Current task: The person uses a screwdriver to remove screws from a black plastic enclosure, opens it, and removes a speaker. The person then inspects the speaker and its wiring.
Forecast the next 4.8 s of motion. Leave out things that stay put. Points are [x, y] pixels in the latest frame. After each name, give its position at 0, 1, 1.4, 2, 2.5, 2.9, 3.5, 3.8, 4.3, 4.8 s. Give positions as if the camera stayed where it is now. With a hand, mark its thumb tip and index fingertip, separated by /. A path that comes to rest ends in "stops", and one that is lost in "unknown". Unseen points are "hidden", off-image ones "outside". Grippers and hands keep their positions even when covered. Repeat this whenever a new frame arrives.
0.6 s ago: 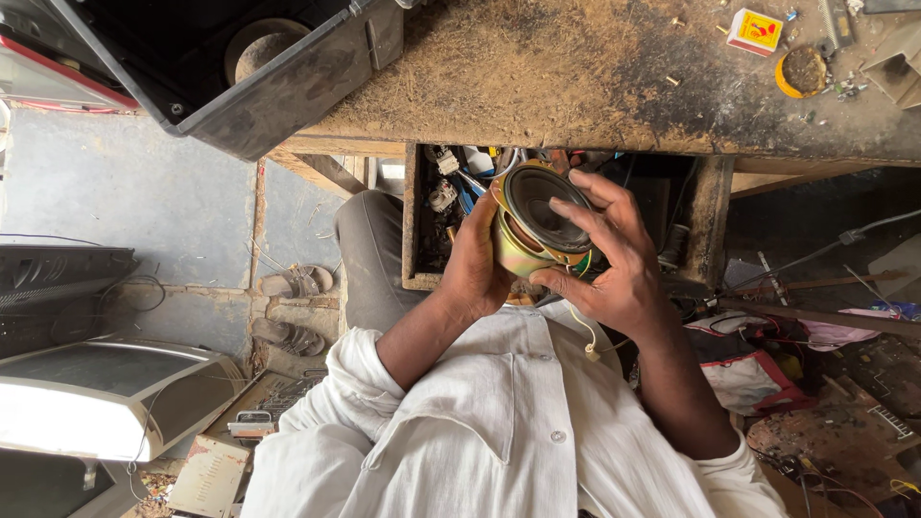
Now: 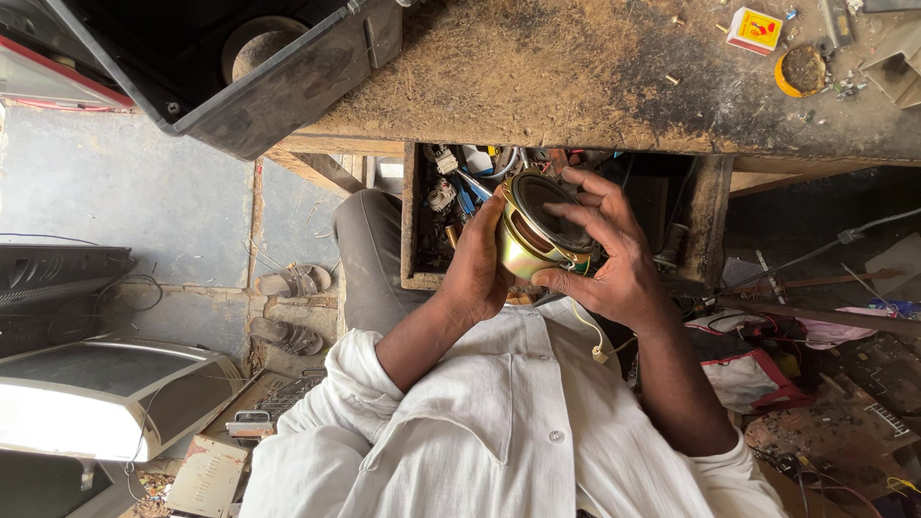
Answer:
small round speaker with gold metal frame and attached wires: [545, 226] [548, 235] [549, 233] [538, 235] [562, 128] [575, 36] [580, 33] [580, 33] [580, 33] [558, 28]
left hand: [498, 193]/[533, 191] [505, 200]/[538, 198] [506, 197]/[541, 196] [481, 183]/[528, 186] [443, 108]/[532, 115] [448, 100]/[485, 88] [546, 162]/[533, 134] [576, 135]/[470, 34] [640, 97]/outside [591, 80]/outside
right hand: [531, 281]/[549, 204] [528, 295]/[543, 211] [543, 295]/[572, 186] [602, 237]/[579, 223] [639, 132]/[615, 122] [635, 61]/[620, 40] [536, 235]/[543, 210] [627, 240]/[622, 220] [607, 264]/[622, 235] [559, 283]/[558, 251]

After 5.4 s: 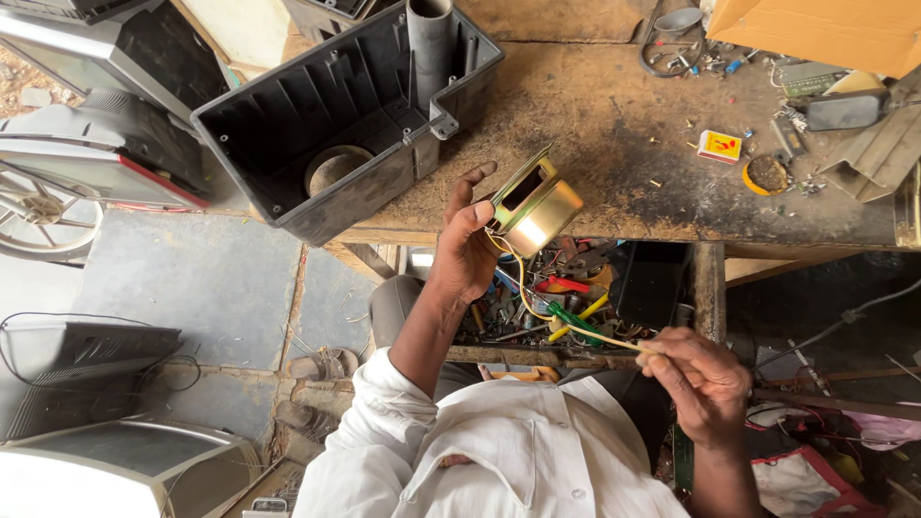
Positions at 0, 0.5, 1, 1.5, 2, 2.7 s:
small round speaker with gold metal frame and attached wires: [534, 204] [535, 203] [533, 207] [543, 224] [561, 234] [581, 188]
left hand: [484, 207]/[492, 166] [488, 204]/[496, 171] [468, 198]/[516, 180] [476, 214]/[539, 197] [503, 226]/[550, 216] [530, 244]/[594, 250]
right hand: [651, 359]/[644, 349] [578, 363]/[585, 328] [595, 349]/[601, 325] [573, 308]/[631, 250] [549, 285]/[612, 209] [572, 218]/[605, 142]

